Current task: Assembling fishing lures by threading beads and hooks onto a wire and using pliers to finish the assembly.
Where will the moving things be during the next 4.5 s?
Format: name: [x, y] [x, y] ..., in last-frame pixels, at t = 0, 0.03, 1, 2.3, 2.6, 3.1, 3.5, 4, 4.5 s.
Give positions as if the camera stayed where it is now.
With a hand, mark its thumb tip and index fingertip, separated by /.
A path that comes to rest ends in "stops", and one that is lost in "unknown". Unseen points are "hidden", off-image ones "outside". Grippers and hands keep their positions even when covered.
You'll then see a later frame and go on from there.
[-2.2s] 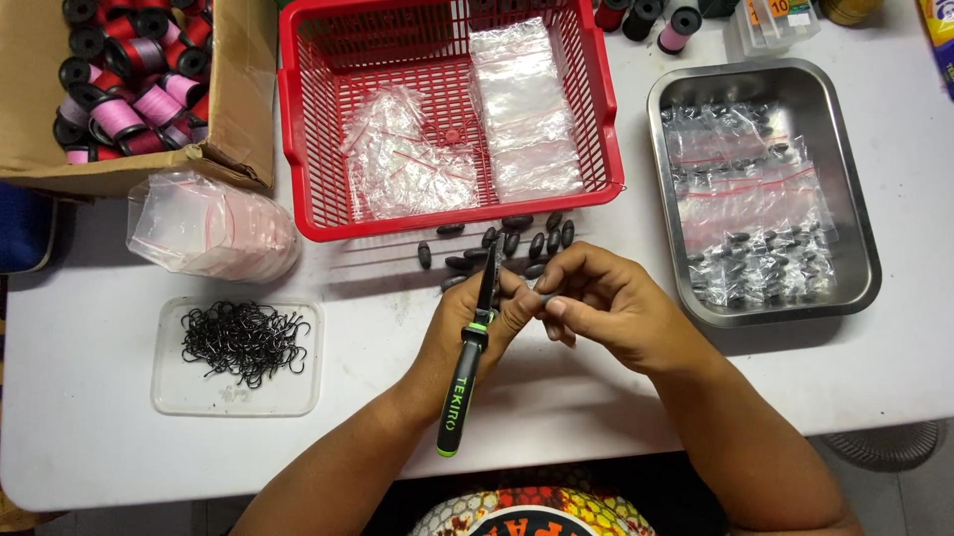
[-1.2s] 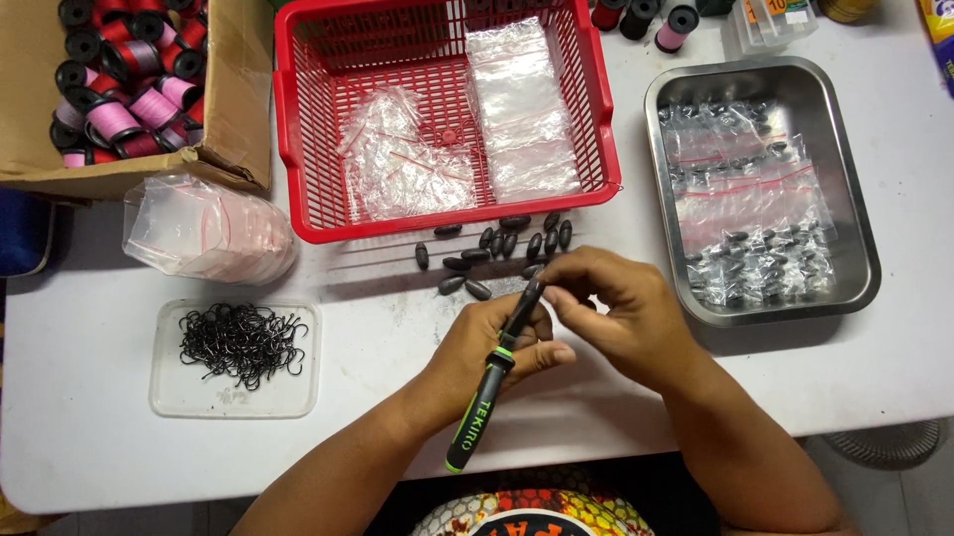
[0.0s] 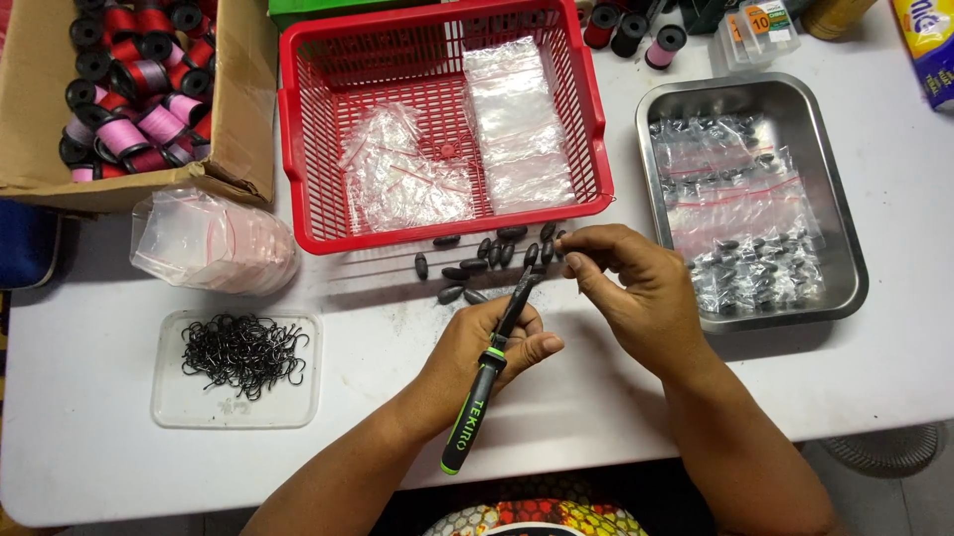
dark oval lead sinker: [560, 249] [561, 248] hidden [554, 268] [543, 289] [553, 279] stops
right hand: [572, 254]/[561, 237] [575, 252]/[562, 236] [572, 260]/[572, 251] [558, 270]/[553, 258] [535, 291]/[530, 283] [547, 283]/[543, 271] [560, 273]/[552, 257] [539, 299]/[526, 277] [544, 276]/[545, 269]

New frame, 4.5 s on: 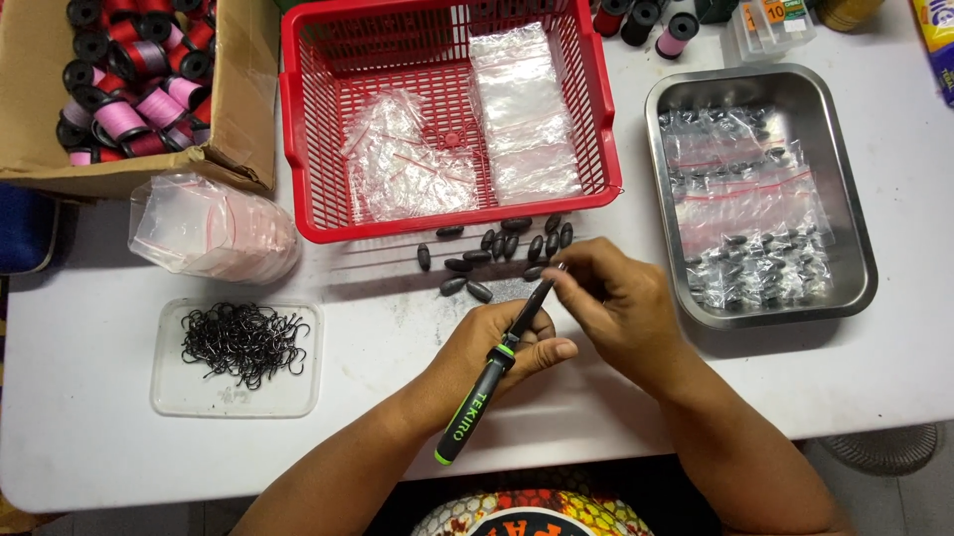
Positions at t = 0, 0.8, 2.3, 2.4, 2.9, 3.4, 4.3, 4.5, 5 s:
right hand: [551, 270]/[552, 262] [541, 302]/[526, 290] [560, 280]/[554, 269] [553, 288]/[543, 280] [542, 294]/[535, 283] [547, 299]/[541, 289] [559, 290]/[544, 276] [542, 312]/[531, 298] [562, 285]/[545, 273]

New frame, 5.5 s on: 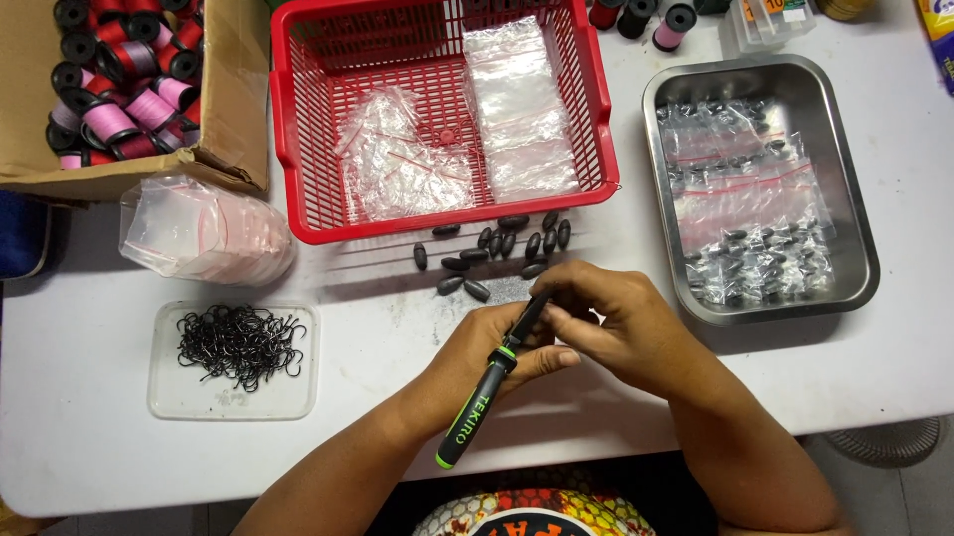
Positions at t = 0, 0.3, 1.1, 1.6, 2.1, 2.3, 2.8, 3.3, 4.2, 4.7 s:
black and green needle-nose pliers: [501, 360] [503, 363] [504, 360] [503, 362] [503, 363] [504, 361] [504, 364] [503, 363] [472, 348] [484, 358]
left hand: [576, 349]/[548, 355] [578, 360]/[547, 365] [579, 361]/[548, 363] [578, 358]/[547, 363] [575, 358]/[547, 363] [578, 360]/[549, 362] [582, 361]/[550, 362] [576, 355]/[545, 360] [542, 295]/[533, 318] [559, 330]/[540, 338]
right hand: [546, 307]/[529, 286] [557, 286]/[545, 277] [560, 279]/[545, 266] [552, 281]/[545, 271] [554, 286]/[545, 275] [557, 280]/[540, 268] [558, 274]/[556, 255] [550, 299]/[535, 290] [545, 307]/[535, 294] [558, 292]/[545, 274]

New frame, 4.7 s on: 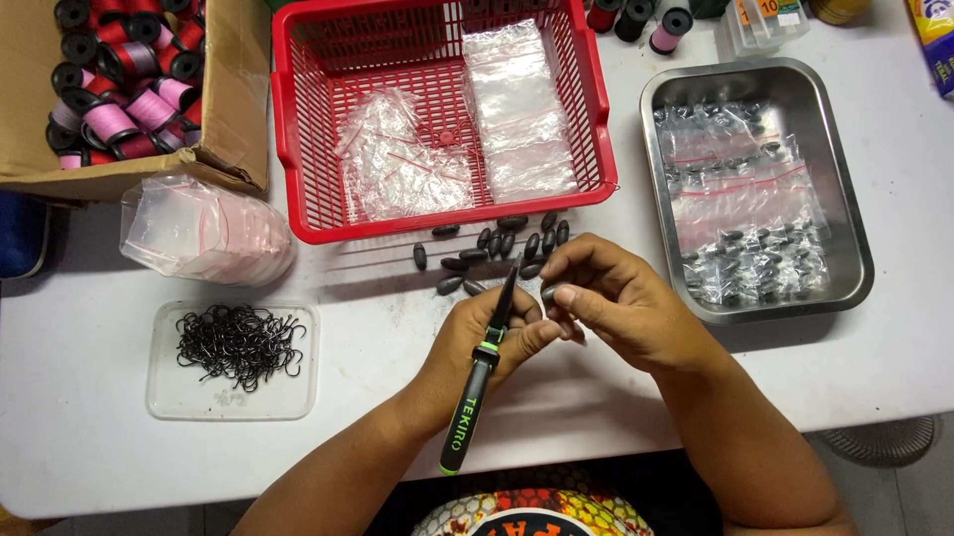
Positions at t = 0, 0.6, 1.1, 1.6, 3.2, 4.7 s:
black and green needle-nose pliers: [486, 356] [503, 364] [510, 365] [510, 366] [505, 339] [422, 336]
left hand: [560, 328]/[541, 336] [577, 346]/[557, 347] [584, 351]/[550, 359] [582, 359]/[546, 363] [547, 307]/[538, 314] [409, 332]/[419, 282]
right hand: [559, 291]/[546, 273] [536, 294]/[529, 287] [546, 302]/[541, 287] [570, 264]/[574, 256] outside/[542, 522] [509, 339]/[504, 327]

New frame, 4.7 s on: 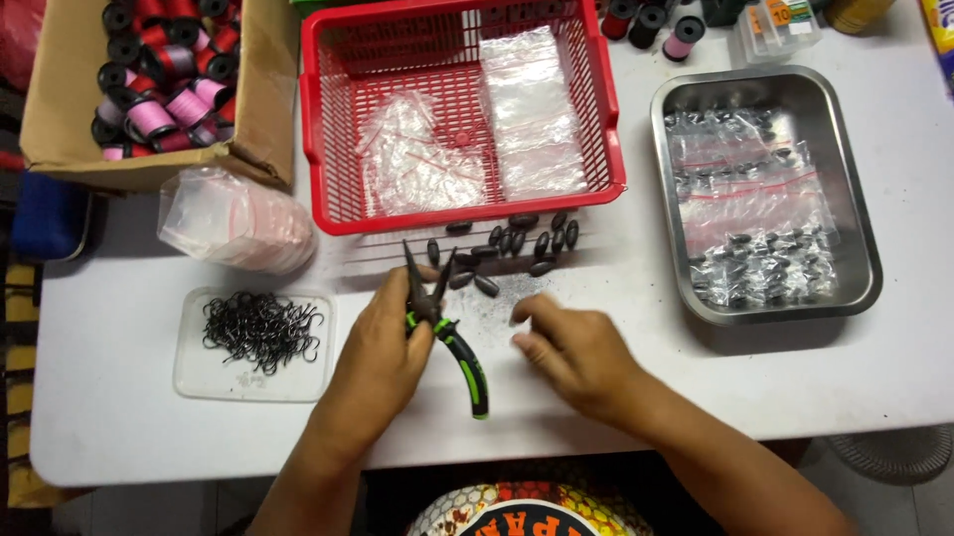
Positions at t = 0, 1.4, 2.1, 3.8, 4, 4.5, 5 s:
black and green needle-nose pliers: [434, 328] [382, 323] stops
dark square of sandpaper: hidden hidden hidden hidden outside [457, 176] [537, 214]
left hand: [421, 321]/[433, 274] [375, 319]/[358, 280] [589, 320]/[591, 289] [468, 246]/[487, 259] [455, 246]/[484, 248] [426, 213]/[428, 214] [455, 223]/[486, 214]
right hand: [517, 331]/[513, 320] [612, 337]/[595, 324] [571, 311]/[577, 297] outside outside [475, 160]/[466, 168] [533, 213]/[519, 206]

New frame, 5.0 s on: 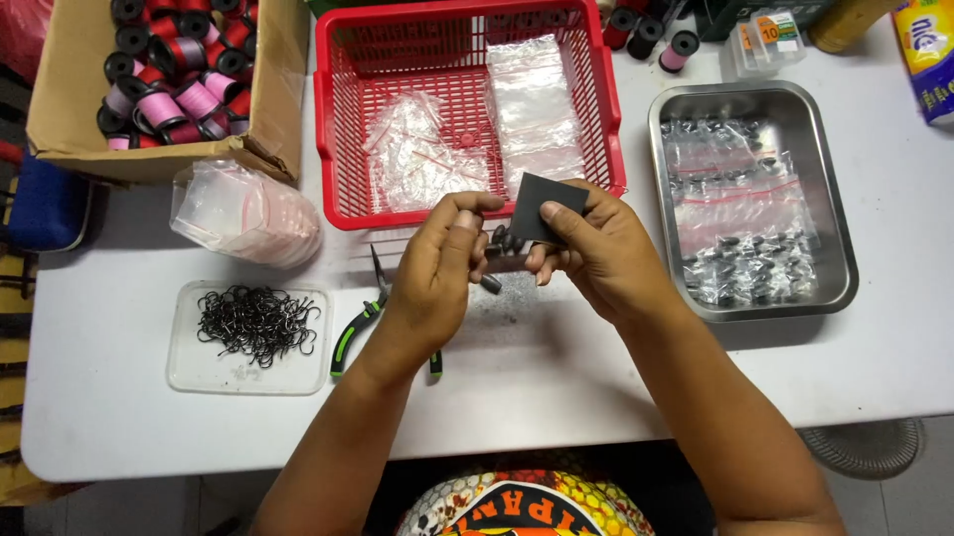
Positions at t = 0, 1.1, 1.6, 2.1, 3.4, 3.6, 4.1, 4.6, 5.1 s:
dark oval lead sinker: hidden [535, 249] [537, 257] [539, 265] [540, 265] [540, 265] [538, 262] [539, 261] [527, 269]
dark square of sandpaper: [547, 210] [572, 242] [556, 267] [567, 248] [555, 269] [569, 250] [571, 236] [562, 237] [557, 248]
left hand: [473, 215]/[501, 208] [535, 257]/[536, 241] [539, 264]/[543, 249] [536, 260]/[543, 255] [540, 266]/[535, 257] [537, 261]/[539, 257] [532, 252]/[543, 260] [527, 249]/[544, 262] [519, 247]/[544, 280]
right hand: [543, 209]/[529, 202] [582, 247]/[569, 218] [576, 257]/[549, 245] [583, 257]/[560, 242] [578, 262]/[551, 248] [583, 261]/[557, 244] [580, 256]/[557, 239] [575, 255]/[550, 233] [567, 259]/[543, 244]

